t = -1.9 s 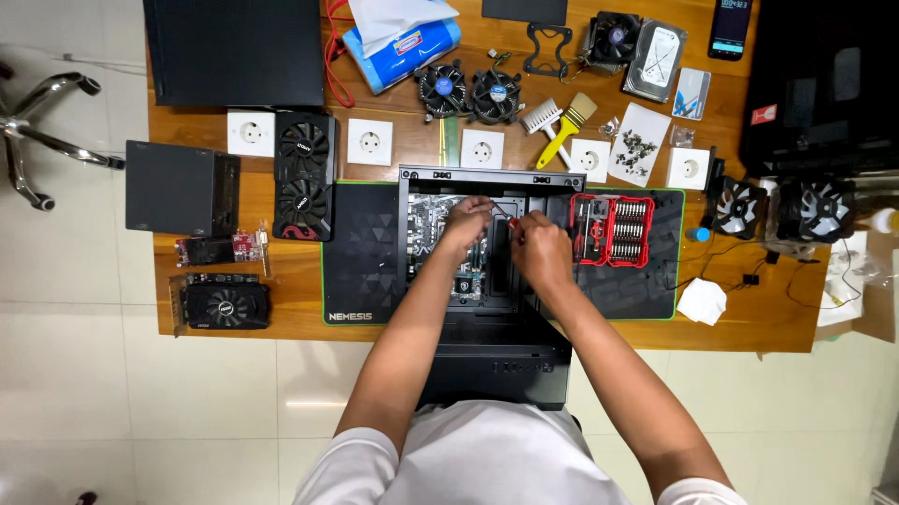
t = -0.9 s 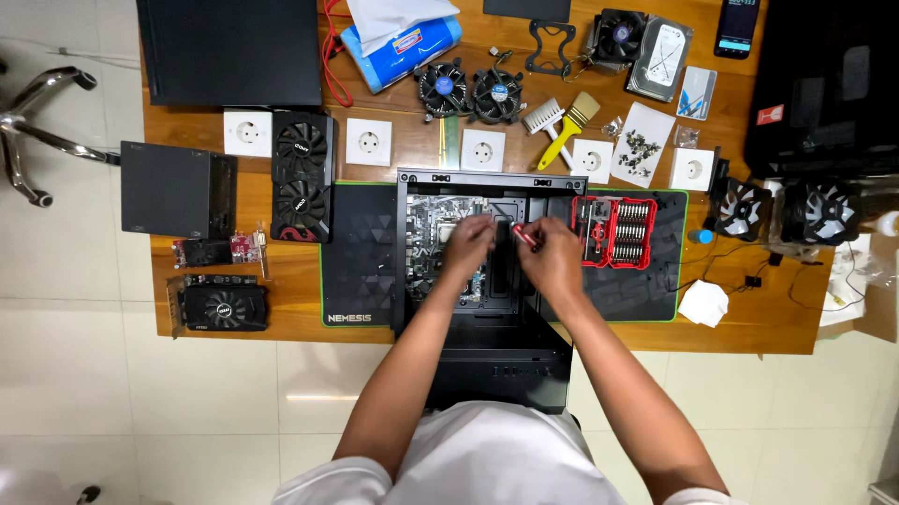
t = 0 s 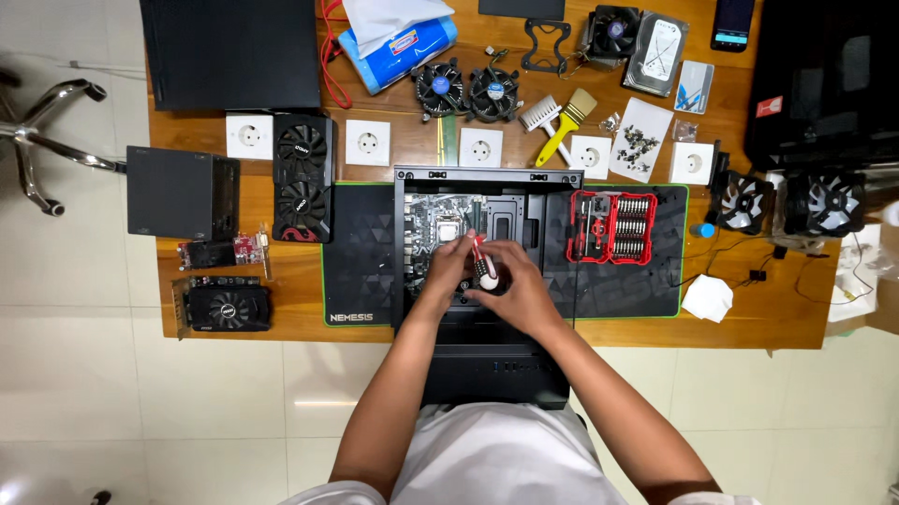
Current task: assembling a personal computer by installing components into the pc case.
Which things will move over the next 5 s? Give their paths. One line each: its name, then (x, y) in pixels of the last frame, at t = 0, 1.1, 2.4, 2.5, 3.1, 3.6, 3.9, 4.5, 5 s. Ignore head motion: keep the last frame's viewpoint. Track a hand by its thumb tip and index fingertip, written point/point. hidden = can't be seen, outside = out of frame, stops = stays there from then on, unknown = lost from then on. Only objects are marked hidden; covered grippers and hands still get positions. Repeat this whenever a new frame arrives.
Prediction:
red and silver screwdriver: (482, 261) (485, 266) (450, 276) (451, 277) (447, 290) (450, 297) (449, 294) (456, 291) (459, 288)
small metal screw: hidden (674, 251) (597, 244) (569, 247) (498, 228) (492, 208) (484, 204) hidden hidden
left hand: (474, 230)/(483, 236) (482, 257)/(491, 243) (444, 271)/(451, 251) (445, 272)/(452, 252) (450, 292)/(461, 273) (449, 297)/(462, 281) (454, 294)/(466, 279) stops
right hand: (467, 294)/(479, 246) (673, 251)/(679, 247) (602, 245)/(615, 242) (573, 250)/(583, 245) (496, 231)/(502, 223) (491, 207)/(494, 200) (487, 205)/(488, 202) stops

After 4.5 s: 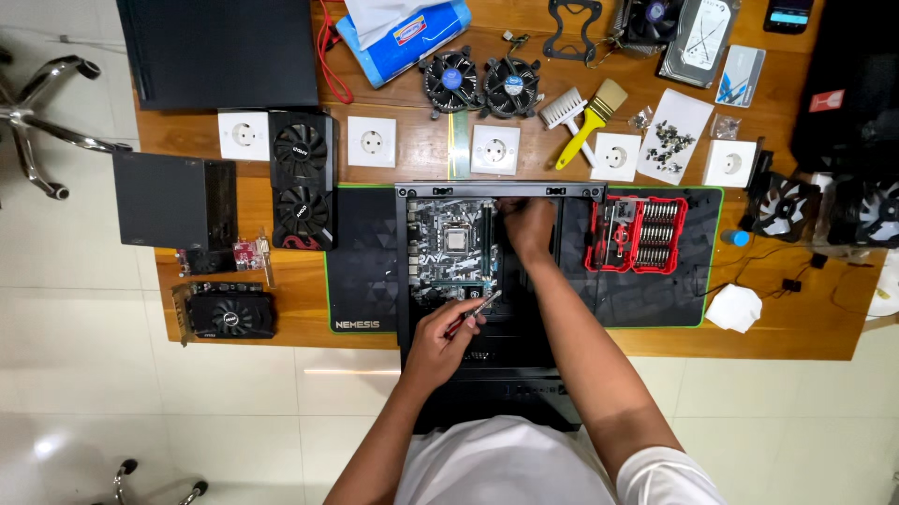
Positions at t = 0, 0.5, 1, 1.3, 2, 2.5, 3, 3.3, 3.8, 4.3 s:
red and silver screwdriver: (471, 314) (474, 312) (474, 314) (474, 316) (472, 317) (470, 316) (466, 312) (490, 310) (532, 246) (531, 232)
left hand: (471, 317)/(485, 301) (473, 316)/(486, 301) (473, 319)/(486, 302) (474, 322)/(486, 304) (473, 323)/(487, 306) (472, 322)/(485, 306) (470, 318)/(482, 300) (486, 286)/(491, 265) (519, 222)/(527, 216) (515, 213)/(522, 208)
right hand: (499, 202)/(506, 204) (498, 205)/(506, 206) (502, 203)/(502, 203) (503, 201)/(505, 202) (500, 199)/(504, 195) (496, 197)/(506, 197) (510, 200)/(516, 196) (512, 264)/(520, 257) (531, 276)/(535, 260) (530, 259)/(529, 242)

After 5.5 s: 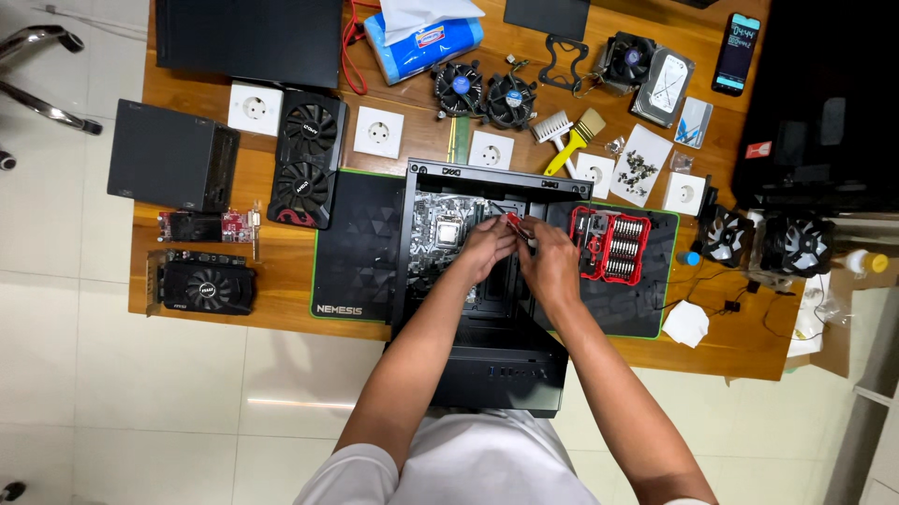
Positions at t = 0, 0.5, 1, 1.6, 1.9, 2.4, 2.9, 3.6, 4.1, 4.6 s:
red and silver screwdriver: (517, 226) (515, 224) (511, 219) (509, 210) (509, 213) (504, 211) (512, 208) stops
right hand: (520, 245)/(518, 229) (517, 242)/(516, 227) (513, 237)/(512, 222) (507, 214)/(519, 212) (504, 215)/(516, 205) (510, 207)/(534, 211) (530, 225)/(537, 216) (527, 214)/(536, 219) (511, 215)/(533, 221) (531, 214)/(535, 212)

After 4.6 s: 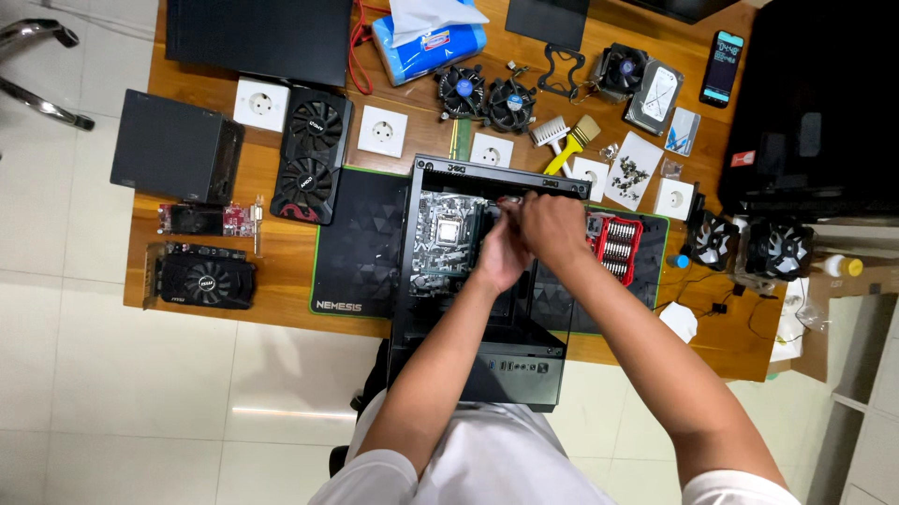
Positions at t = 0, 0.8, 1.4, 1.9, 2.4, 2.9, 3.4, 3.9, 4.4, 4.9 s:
red and silver screwdriver: (510, 205) (513, 207) (510, 205) (510, 205) (506, 205) (501, 207) (524, 235) (530, 288) (528, 316) (537, 325)
left hand: (507, 205)/(520, 212) (505, 206)/(521, 221) (501, 202)/(519, 211) (504, 204)/(524, 207) (499, 202)/(516, 209) (498, 210)/(515, 214) (524, 228)/(538, 235) (534, 298)/(543, 294) (524, 330)/(541, 304) (529, 333)/(549, 316)
right hand: (530, 211)/(534, 209) (529, 217)/(535, 204) (528, 216)/(538, 215) (528, 218)/(533, 204) (521, 223)/(523, 207) (494, 220)/(516, 212) (531, 264)/(551, 262) (563, 335)/(568, 310) (649, 302)/(645, 298) (660, 267)/(661, 265)

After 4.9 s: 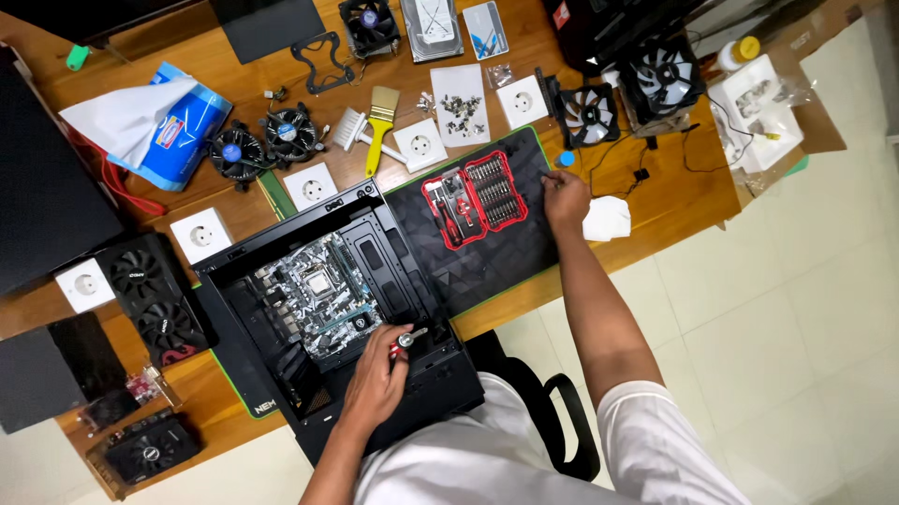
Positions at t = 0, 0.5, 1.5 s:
red and silver screwdriver: (402, 344) (399, 340) (282, 372)
small metal screw: (545, 175) (541, 176) (383, 312)
left hand: (398, 356)/(410, 328) (397, 355)/(406, 325) (305, 374)/(287, 354)
right hand: (543, 179)/(545, 176) (540, 179)/(542, 176) (387, 315)/(389, 299)

